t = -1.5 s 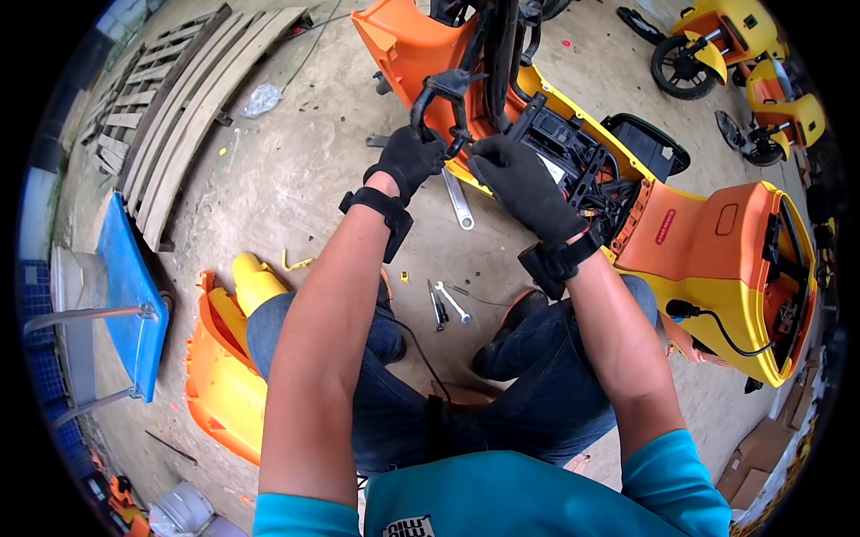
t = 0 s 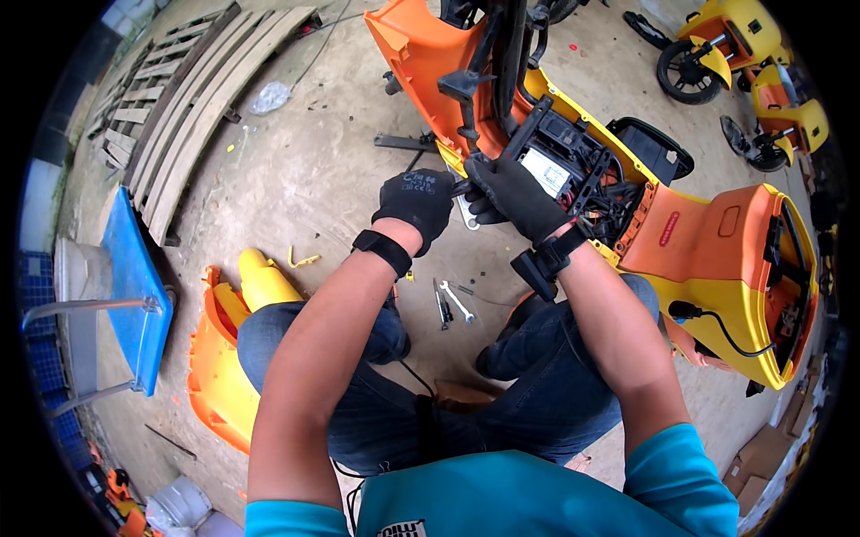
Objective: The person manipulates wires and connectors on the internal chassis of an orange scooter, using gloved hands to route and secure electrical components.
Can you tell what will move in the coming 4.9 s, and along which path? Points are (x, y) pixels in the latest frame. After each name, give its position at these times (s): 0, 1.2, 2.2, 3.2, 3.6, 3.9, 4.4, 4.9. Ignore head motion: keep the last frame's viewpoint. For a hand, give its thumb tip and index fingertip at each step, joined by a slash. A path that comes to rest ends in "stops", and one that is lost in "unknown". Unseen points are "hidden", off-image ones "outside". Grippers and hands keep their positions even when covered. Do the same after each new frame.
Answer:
black curved metal bracket: (460, 188) (455, 149) stops
left hand: (443, 201)/(439, 193) (463, 120)/(453, 109) (449, 106)/(430, 89) (449, 108)/(431, 88) (447, 108)/(430, 89) (447, 109)/(434, 91) (447, 108)/(440, 94) (450, 107)/(441, 94)
right hand: (471, 161)/(471, 184) (471, 148)/(459, 150) (464, 140)/(454, 147) (477, 142)/(463, 148) stops

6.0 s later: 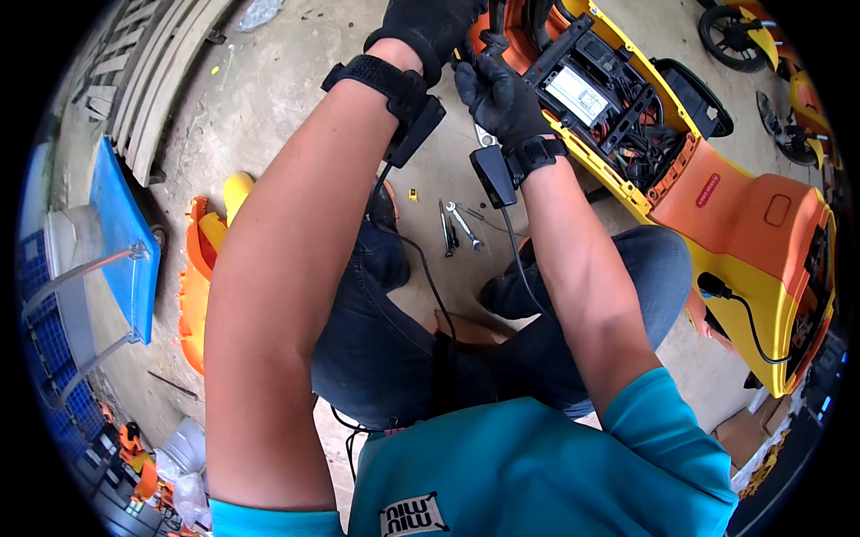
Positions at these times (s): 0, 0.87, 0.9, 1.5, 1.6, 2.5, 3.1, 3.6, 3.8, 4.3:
black curved metal bracket: (466, 56) (476, 54) (476, 54) (484, 53) (490, 52) (483, 53) stops
left hand: outside outside/(506, 14) (503, 1)/(505, 16) (487, 8)/(480, 11) (487, 10)/(480, 13) (486, 11)/(487, 16) (483, 8)/(484, 15) (480, 14)/(484, 15) (478, 8)/(483, 15) (473, 6)/(478, 16)
right hand: (487, 57)/(470, 57) (496, 191)/(504, 197) (495, 193)/(506, 199) (483, 204)/(490, 203) (482, 203)/(488, 199) (566, 72)/(558, 54) (547, 72)/(540, 59) (533, 57)/(530, 52) (524, 54)/(521, 46) (508, 55)/(514, 51)

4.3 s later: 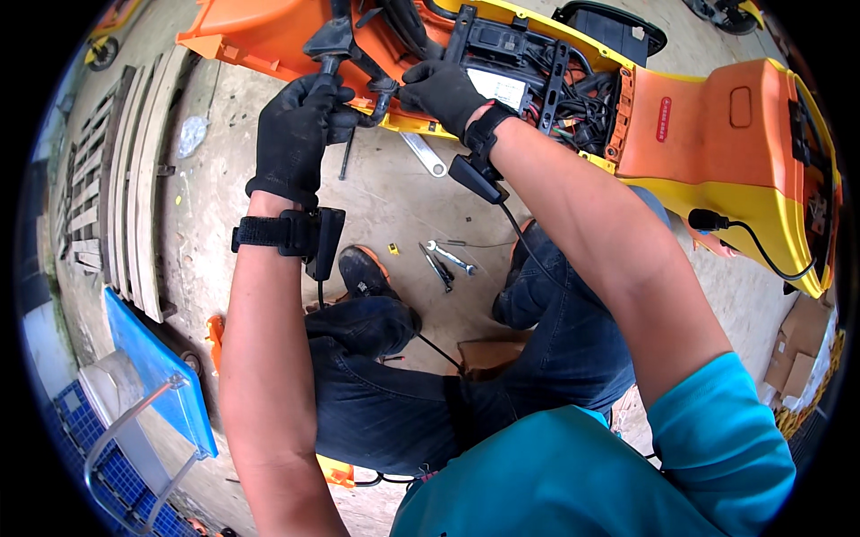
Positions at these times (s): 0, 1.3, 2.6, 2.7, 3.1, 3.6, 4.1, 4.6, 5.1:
left hand: (329, 80)/(343, 83) (332, 81)/(341, 82) (342, 85)/(346, 78) (340, 87)/(345, 79) (341, 87)/(345, 82) (344, 82)/(348, 82) stops

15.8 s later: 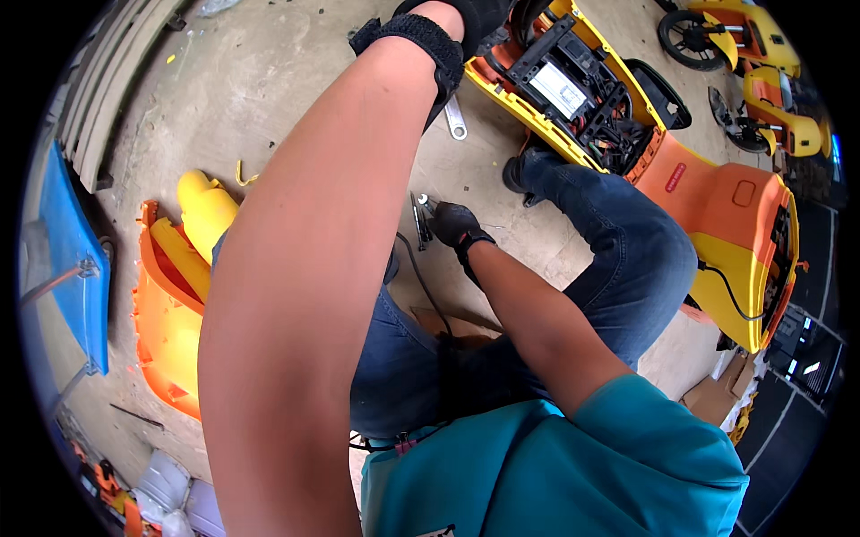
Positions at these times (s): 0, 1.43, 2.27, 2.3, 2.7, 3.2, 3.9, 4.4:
black-handled screwdriver: (425, 228) (536, 65) (549, 64) stops
right hand: (431, 218)/(435, 216) (516, 73)/(524, 69) (523, 73)/(531, 66) (524, 73)/(532, 65) (522, 73)/(530, 65) (525, 71)/(537, 63) stops

